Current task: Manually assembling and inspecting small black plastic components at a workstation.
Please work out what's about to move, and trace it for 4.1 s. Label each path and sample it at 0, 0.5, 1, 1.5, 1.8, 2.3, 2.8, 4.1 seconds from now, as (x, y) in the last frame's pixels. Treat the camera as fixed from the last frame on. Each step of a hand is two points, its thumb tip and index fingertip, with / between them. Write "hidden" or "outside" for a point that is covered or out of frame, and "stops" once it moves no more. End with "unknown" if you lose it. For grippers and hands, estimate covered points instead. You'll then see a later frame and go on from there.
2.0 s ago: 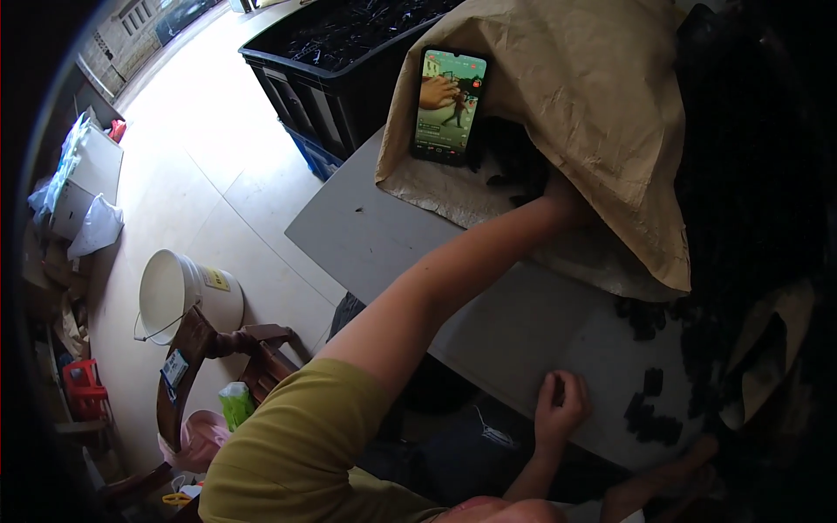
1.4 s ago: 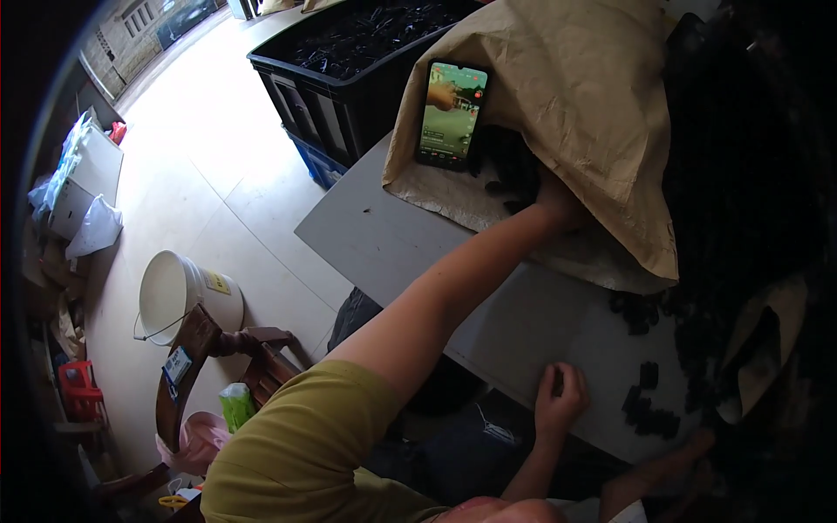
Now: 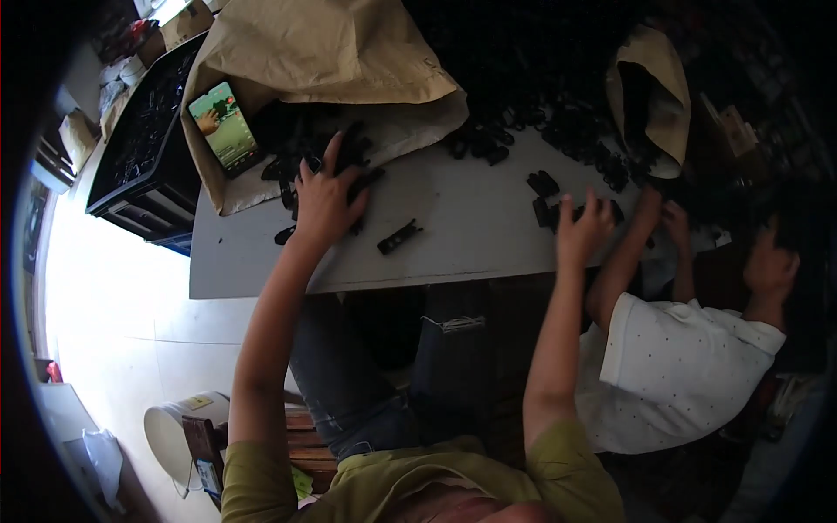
bunch of black plastic clips: (327, 170) (323, 189) (308, 179) stops
long black plastic clip: (399, 235) (399, 235) (401, 234) (417, 227) (400, 226) (414, 273) (422, 302) hidden
short black plastic piece: hidden hidden (440, 234) (445, 249) (461, 252) (433, 288) (434, 308) hidden
left hand: (358, 198)/(355, 172) (341, 176)/(353, 142) (379, 238)/(376, 228) (393, 249)/(397, 230) (388, 235)/(386, 214) (407, 273)/(403, 259) (412, 313)/(411, 290) (224, 178)/(227, 162)
right hand: (567, 197)/(590, 187) (479, 190)/(500, 167) (447, 243)/(452, 221) (446, 258)/(448, 241) (456, 263)/(456, 239) (430, 287)/(421, 261) (425, 319)/(433, 301) (458, 248)/(455, 243)

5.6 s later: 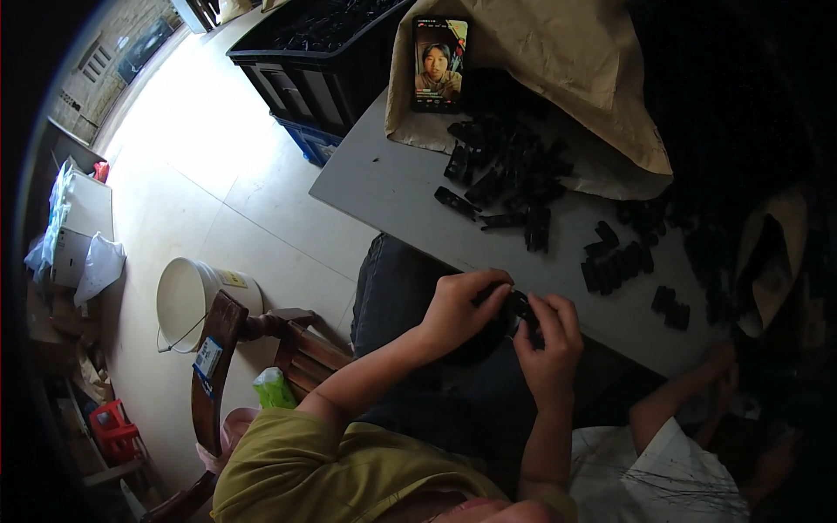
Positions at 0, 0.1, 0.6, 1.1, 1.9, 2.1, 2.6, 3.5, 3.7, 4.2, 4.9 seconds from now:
long black plastic clip: (490, 294) (490, 289) (504, 310) (493, 326) hidden hidden hidden hidden hidden hidden hidden
short black plastic piece: (526, 316) (530, 317) (529, 332) (531, 338) hidden hidden hidden hidden hidden hidden hidden
long black plastic clip: (456, 203) (456, 203) (456, 203) (456, 203) (456, 203) (452, 218) (465, 243) (528, 270) (526, 269) (526, 270) hidden
short black plastic piece: (591, 276) (591, 276) (591, 276) (591, 276) (592, 271) (591, 269) (579, 290) (551, 295) (551, 293) (544, 294) hidden
left hand: (504, 288)/(508, 280) (504, 285)/(507, 277) (514, 312)/(520, 294) (498, 335)/(511, 319) (445, 205)/(454, 185) (443, 228)/(451, 213) (460, 252)/(472, 243) (533, 276)/(540, 264) (533, 274)/(539, 261) (529, 284)/(542, 261) (470, 198)/(475, 197)
right hand: (530, 323)/(533, 295) (532, 327)/(537, 297) (522, 333)/(529, 305) (508, 344)/(522, 329) (581, 287)/(591, 274) (580, 284)/(590, 273) (574, 297)/(586, 281) (549, 304)/(557, 278) (550, 304)/(558, 279) (540, 300)/(552, 275) (593, 289)/(606, 276)

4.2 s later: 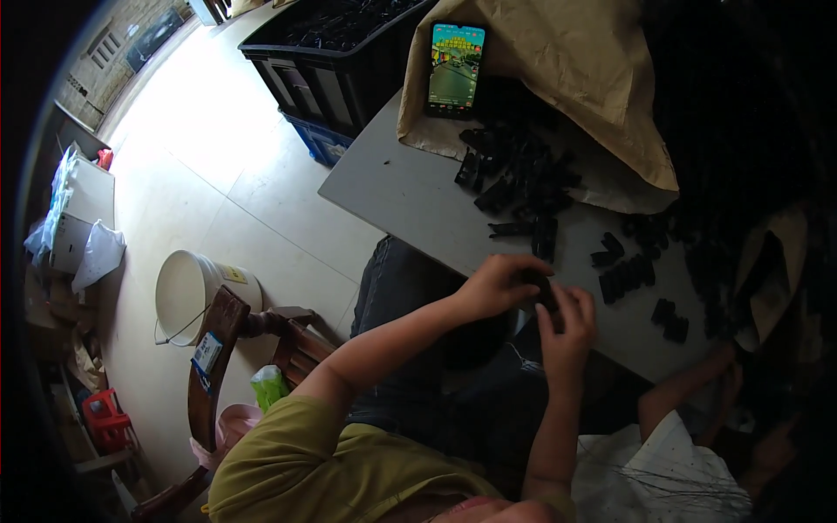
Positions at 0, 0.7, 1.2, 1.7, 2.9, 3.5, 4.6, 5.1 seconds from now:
long black plastic clip: (496, 196) (496, 196) (496, 196) (491, 196) (509, 303) hidden hidden hidden
short black plastic piece: (608, 288) (611, 290) (609, 288) (600, 299) (529, 319) hidden hidden hidden
long black plastic clip: (511, 230) (511, 230) (511, 230) (511, 230) (511, 230) (511, 230) (523, 284) (532, 301)
short black plastic piece: hidden hidden hidden (620, 284) (620, 284) (619, 285) (556, 315) (555, 328)
left hand: (535, 292)/(549, 270) (482, 204)/(487, 204) (450, 109)/(464, 98) (482, 213)/(479, 190) (518, 314)/(528, 293) (489, 260)/(486, 252) (533, 283)/(543, 270) (539, 304)/(544, 288)
right hand: (545, 309)/(558, 284) (597, 299)/(610, 288) (600, 296)/(611, 284) (594, 302)/(607, 290) (525, 329)/(537, 301) (605, 296)/(614, 289) (542, 320)/(557, 298) (543, 326)/(557, 304)

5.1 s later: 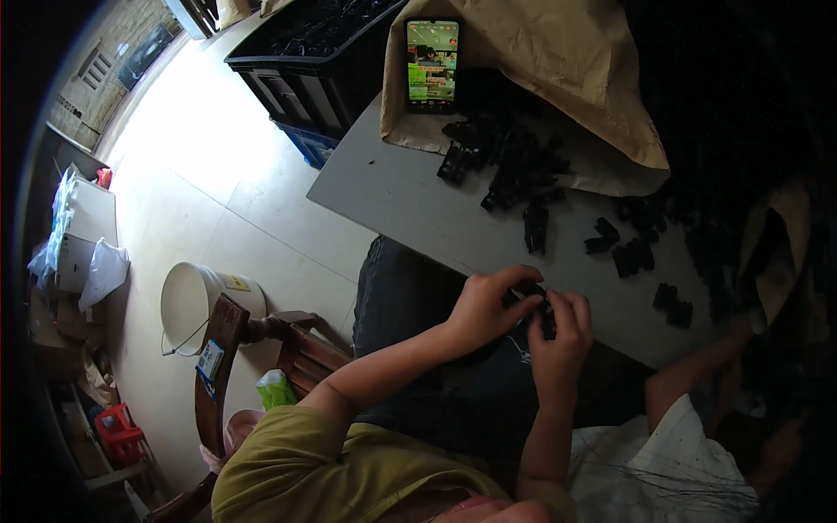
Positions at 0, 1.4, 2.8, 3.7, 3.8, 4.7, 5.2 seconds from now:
long black plastic clip: (535, 229) (528, 252) hidden hidden hidden hidden hidden
short black plastic piece: (624, 261) (594, 293) hidden hidden hidden hidden hidden
long black plastic clip: hidden (552, 226) (552, 226) (533, 259) (534, 265) hidden hidden
short black plastic piece: hidden (632, 258) (632, 258) (565, 283) (560, 288) hidden hidden
short black plastic piece: (596, 246) (596, 246) (596, 246) (596, 246) (596, 246) (594, 244) (583, 287)
left hand: (530, 294)/(535, 278) (526, 260)/(535, 246) (529, 241)/(534, 228) (542, 265)/(550, 253) (542, 271)/(550, 257) (543, 224)/(541, 219) (552, 224)/(557, 216)
right hand: (537, 316)/(549, 293) (585, 298)/(597, 280) (622, 272)/(635, 260) (564, 292)/(574, 270) (555, 293)/(563, 270) (600, 256)/(605, 243) (579, 289)/(589, 273)

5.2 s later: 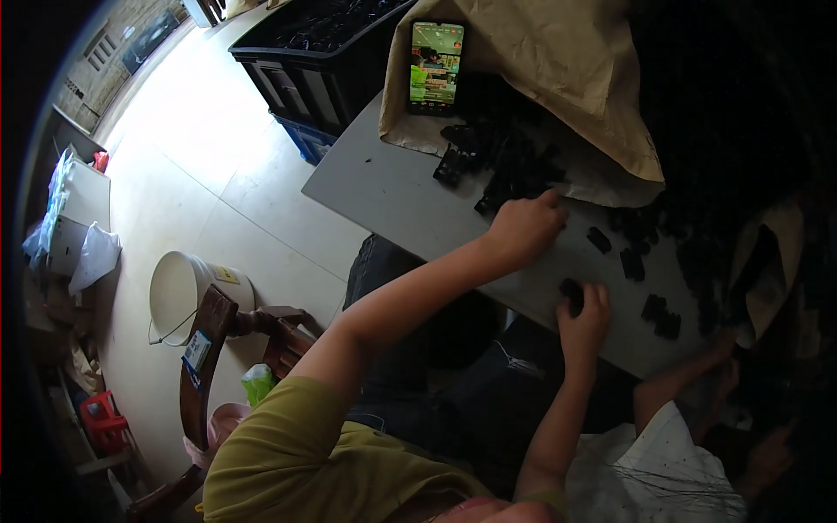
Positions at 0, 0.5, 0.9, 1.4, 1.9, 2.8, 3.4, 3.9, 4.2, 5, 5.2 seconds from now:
long black plastic clip: (555, 199) (536, 273) (533, 279) (524, 279) (526, 284) hidden hidden hidden hidden hidden hidden
short black plastic piece: (573, 295) (560, 295) (558, 309) (554, 313) (547, 316) hidden hidden hidden hidden hidden hidden
long black plastic clip: hidden hidden hidden hidden (493, 201) (493, 201) (529, 253) (525, 270) (525, 275) hidden hidden
short black plastic piece: (599, 239) (599, 239) (599, 239) (599, 239) (599, 239) (600, 240) (574, 288) (549, 294) (541, 298) hidden hidden
short black plastic piece: hidden hidden hidden hidden hidden hidden (629, 264) (629, 264) (629, 264) (632, 267) (602, 262)
left hand: (544, 232)/(549, 224) (545, 285)/(564, 264) (537, 297)/(547, 278) (531, 292)/(536, 278) (533, 296)/(539, 281) (510, 266)/(513, 247) (526, 256)/(531, 245) (535, 268)/(537, 265) (535, 282)/(542, 264) (485, 226)/(484, 218) (485, 219)/(479, 197)
right hand: (568, 298)/(579, 282) (552, 302)/(562, 283) (550, 311)/(560, 290) (550, 317)/(558, 291) (542, 321)/(551, 293) (595, 249)/(610, 231) (569, 292)/(580, 274) (542, 300)/(552, 275) (535, 299)/(544, 274) (625, 276)/(639, 262) (595, 277)/(607, 259)

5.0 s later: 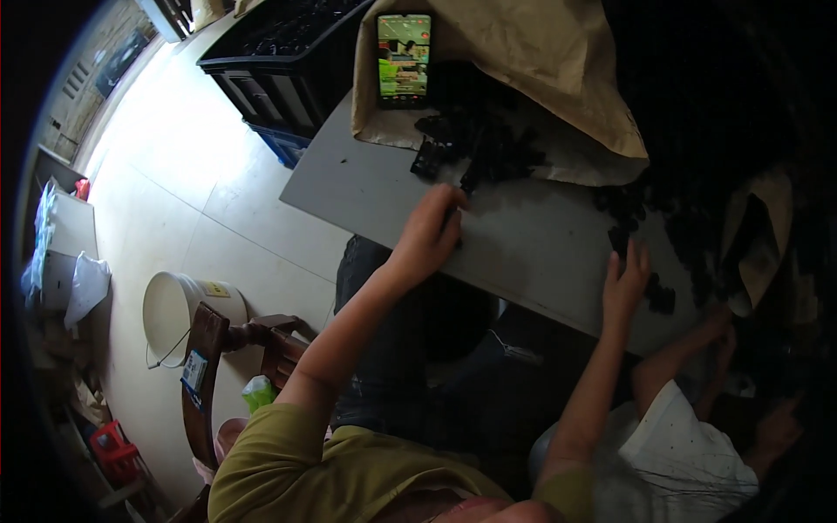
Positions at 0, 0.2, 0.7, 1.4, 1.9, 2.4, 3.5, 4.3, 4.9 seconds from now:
long black plastic clip: (468, 180) (466, 184) (476, 223) (501, 257) (504, 274) hidden hidden hidden hidden
short black plastic piece: (619, 243) (587, 241) (551, 269) (526, 282) (530, 296) hidden hidden hidden hidden
long black plastic clip: hidden hidden hidden hidden hidden hidden (486, 238) (496, 267) hidden
short black plastic piece: hidden hidden (581, 240) (581, 240) (581, 240) (581, 240) (545, 264) (518, 288) hidden
left hand: (465, 216)/(463, 208) (465, 209)/(457, 187) (470, 220)/(470, 209) (506, 256)/(508, 244) (486, 242)/(496, 226) (409, 99)/(408, 82) (480, 222)/(482, 220) (498, 271)/(507, 254) (417, 118)/(412, 87)
right hand: (612, 253)/(625, 238) (582, 256)/(592, 237) (552, 274)/(561, 257) (526, 284)/(529, 258) (508, 297)/(520, 297) (483, 324)/(489, 308) (541, 266)/(553, 249) (500, 295)/(513, 292) (539, 289)/(549, 277)

